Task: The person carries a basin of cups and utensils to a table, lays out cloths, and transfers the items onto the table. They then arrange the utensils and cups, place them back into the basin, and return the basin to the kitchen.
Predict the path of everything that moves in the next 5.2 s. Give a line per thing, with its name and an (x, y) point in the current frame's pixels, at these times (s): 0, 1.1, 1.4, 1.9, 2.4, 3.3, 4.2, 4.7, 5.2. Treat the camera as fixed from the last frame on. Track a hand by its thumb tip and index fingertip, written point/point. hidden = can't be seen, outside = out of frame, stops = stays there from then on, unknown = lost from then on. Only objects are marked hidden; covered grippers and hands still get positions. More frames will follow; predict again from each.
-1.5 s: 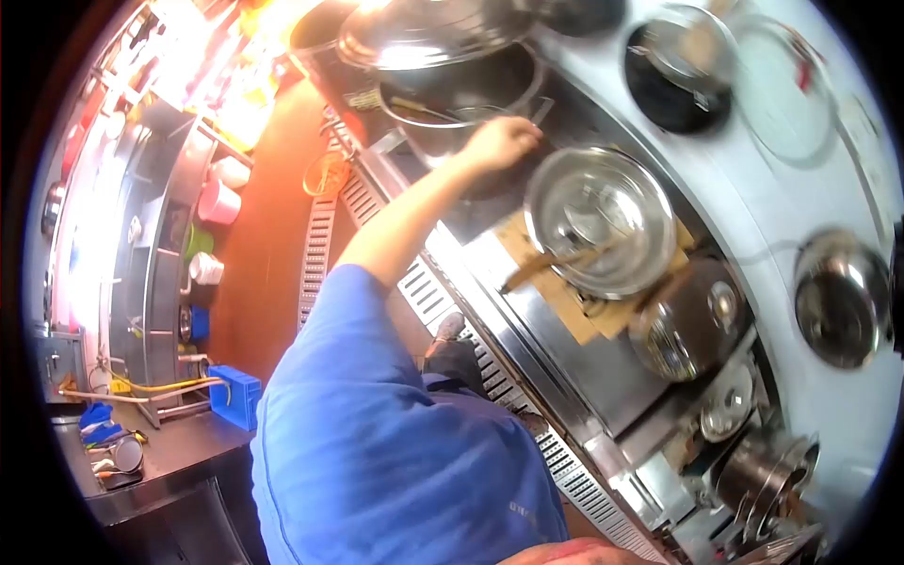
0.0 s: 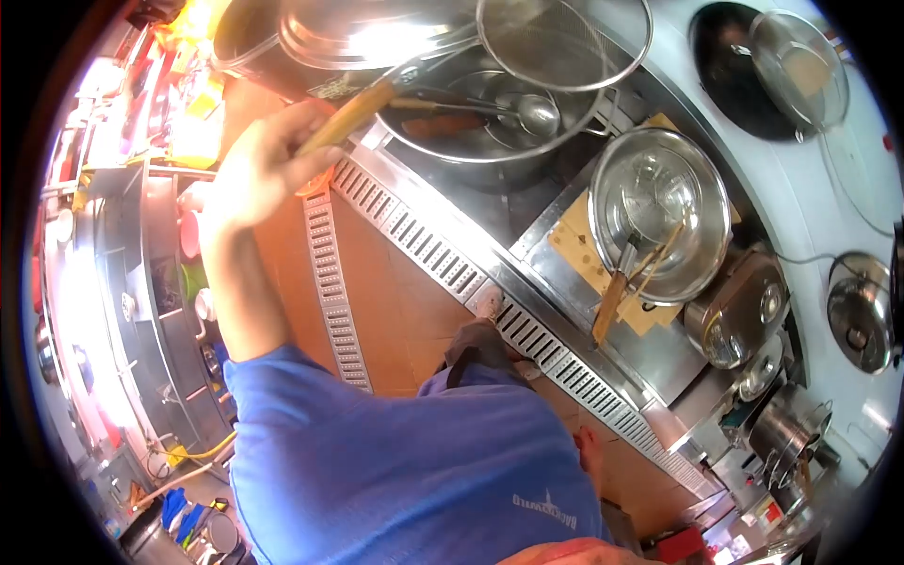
mesh skimmer with wooden handle: (516, 42) (825, 508) (815, 481) (799, 487) (799, 487) (801, 474) outside outside outside
steel pot holding strainers and utensils: (794, 428) (794, 428) (794, 428) (794, 428) (794, 428) (784, 437) (715, 556) outside outside
large empty steel pot: (774, 428) (774, 428) (774, 428) (774, 428) (774, 428) (768, 438) (713, 551) outside outside
left hand: (341, 156)/(327, 148) (806, 472)/(821, 460) (812, 456)/(822, 446) (808, 447)/(808, 442) (763, 461)/(762, 457) (764, 441)/(771, 429) (748, 542)/(741, 537) (740, 555)/(734, 553) (749, 557)/(744, 556)
right hand: (585, 428)/(580, 426) (588, 521)/(588, 516) (600, 523)/(600, 519) (634, 531)/(634, 527) (715, 510)/(714, 506) (799, 448)/(792, 448) outside outside outside

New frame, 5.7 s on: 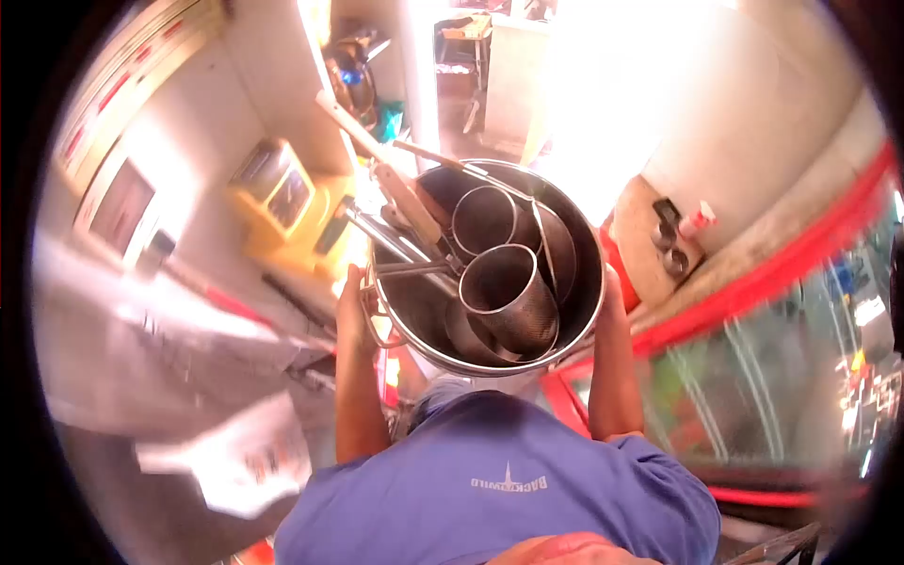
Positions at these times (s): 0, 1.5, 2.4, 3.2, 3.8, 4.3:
mesh skimmer with wooden handle: (542, 223) (449, 55) (585, 84) (702, 158) (743, 168) (738, 151)
steel pot holding strainers and utensils: (487, 266) (441, 72) (574, 89) (685, 156) (730, 168) (726, 157)
large empty steel pot: (486, 282) (442, 86) (568, 104) (671, 170) (721, 181) (716, 165)
left hand: (354, 267)/(375, 270) (411, 67)/(411, 68) (565, 75)/(565, 76) (676, 143)/(677, 145) (712, 151)/(712, 152) (709, 146)/(707, 148)
right hand: (594, 251)/(572, 250) (486, 96)/(486, 97) (592, 123)/(591, 123) (698, 191)/(695, 192) (757, 197)/(751, 196) (745, 166)/(741, 165)

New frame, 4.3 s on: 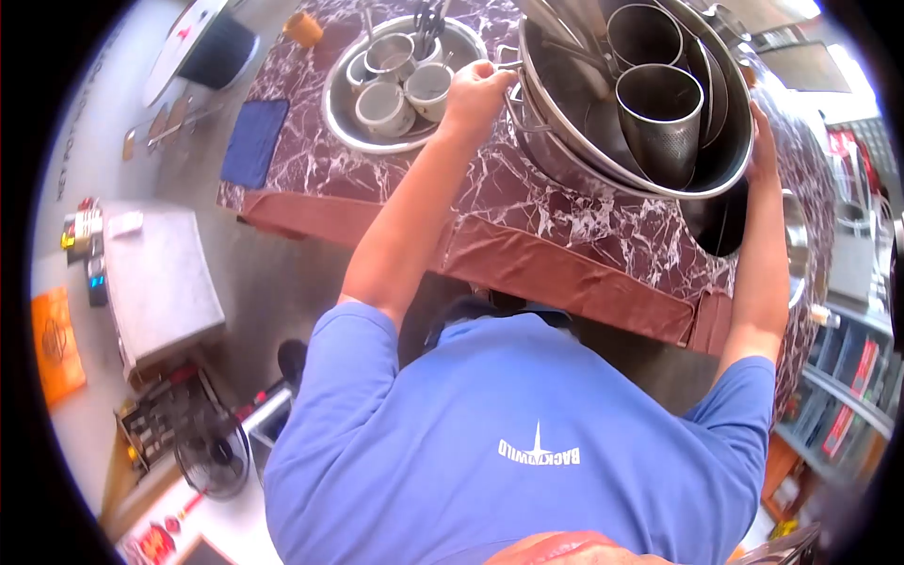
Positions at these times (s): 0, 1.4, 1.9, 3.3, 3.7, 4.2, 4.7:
mesh skimmer with wooden handle: (702, 56) (635, 62) hidden (771, 196) (772, 215) stops
steel pot holding strainers and utensils: (636, 88) (621, 106) (717, 103) (740, 201) stops
brown cloth: (565, 280) (565, 280) (565, 280) (565, 280) (565, 280) (548, 269) (550, 271)
left hand: (512, 73)/(507, 82) (570, 168)/(557, 161) (665, 82)/(658, 87) (728, 137)/(717, 131) (594, 300)/(586, 306) (532, 303)/(531, 291) (534, 305)/(533, 296)
right hand: (749, 103)/(730, 93) (670, 59)/(657, 62) (788, 108)/(775, 99) (758, 267)/(752, 263) (695, 264)/(696, 263) (561, 256)/(566, 253) (574, 251)/(574, 244)

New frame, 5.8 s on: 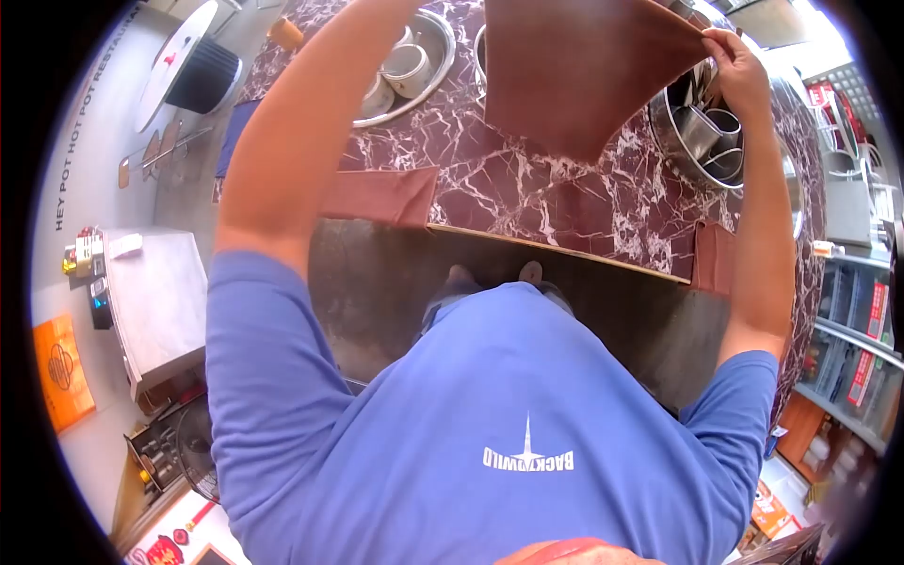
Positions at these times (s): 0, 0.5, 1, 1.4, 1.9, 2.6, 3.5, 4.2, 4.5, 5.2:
brown cloth: (360, 195) (360, 195) (360, 195) (360, 195) (360, 195) (360, 195) (324, 203) (276, 173) (297, 116) (297, 153)

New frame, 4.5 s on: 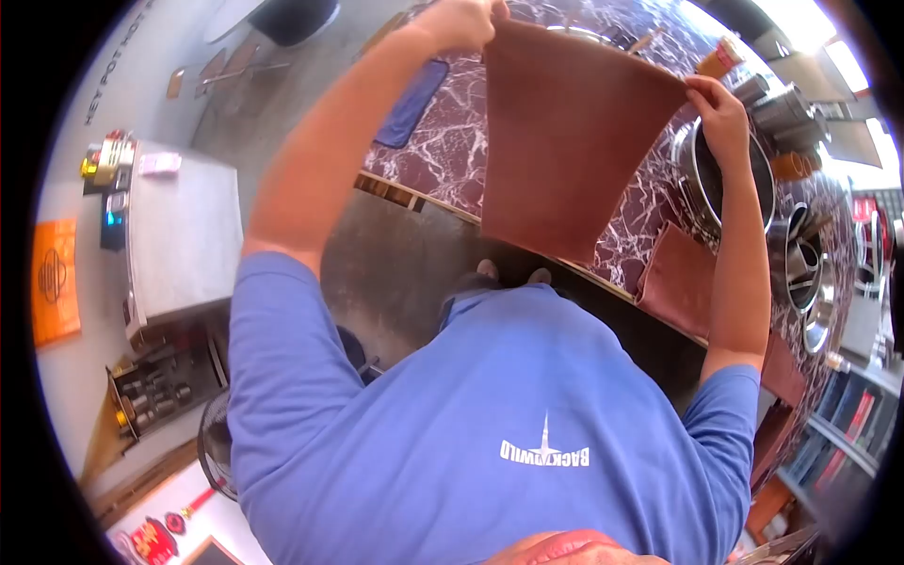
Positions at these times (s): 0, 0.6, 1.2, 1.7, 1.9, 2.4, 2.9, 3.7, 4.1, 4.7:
brown cloth: (565, 134) (544, 173) (524, 208) (542, 203) (536, 200) (544, 195) stops
small steel bowl: (590, 69) (590, 69) (590, 69) (590, 69) (590, 69) (592, 63) (776, 156) (778, 196) stops

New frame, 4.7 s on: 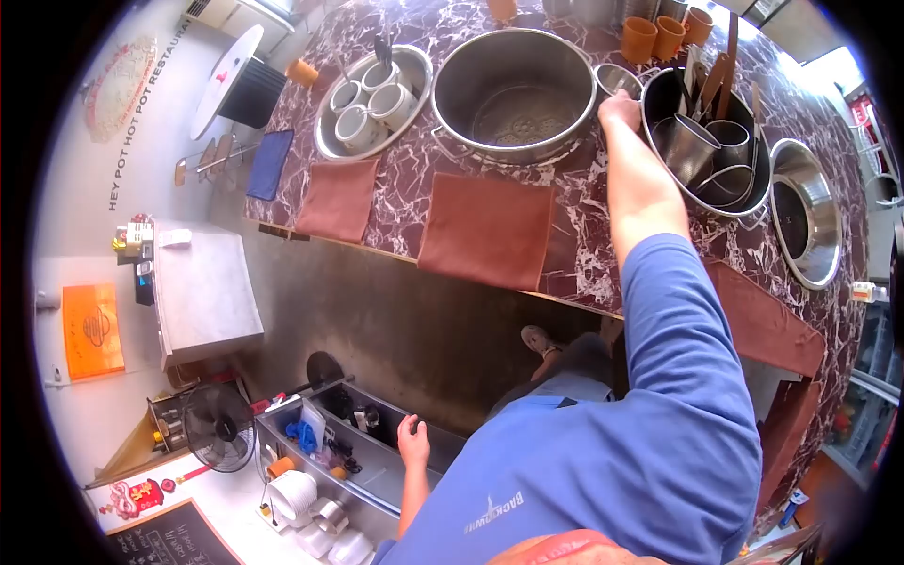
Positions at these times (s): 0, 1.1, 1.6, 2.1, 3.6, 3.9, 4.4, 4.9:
brown cloth: (763, 322) (748, 320) (630, 265) (623, 258) (698, 306) (679, 296) (675, 283) (693, 279)
left hand: (422, 424)/(415, 416) (694, 308)/(687, 303) (571, 204)/(557, 187) (583, 277)/(579, 276) (644, 330)/(642, 323) (640, 248)/(631, 247) (674, 292)/(674, 259) (688, 294)/(691, 268)
right hand: (616, 92)/(620, 100) (758, 297)/(765, 285) (684, 249)/(687, 242) (695, 267)/(690, 247) (767, 354)/(764, 350) (741, 270)/(737, 268) (683, 310)/(700, 279) (757, 339)/(769, 328)

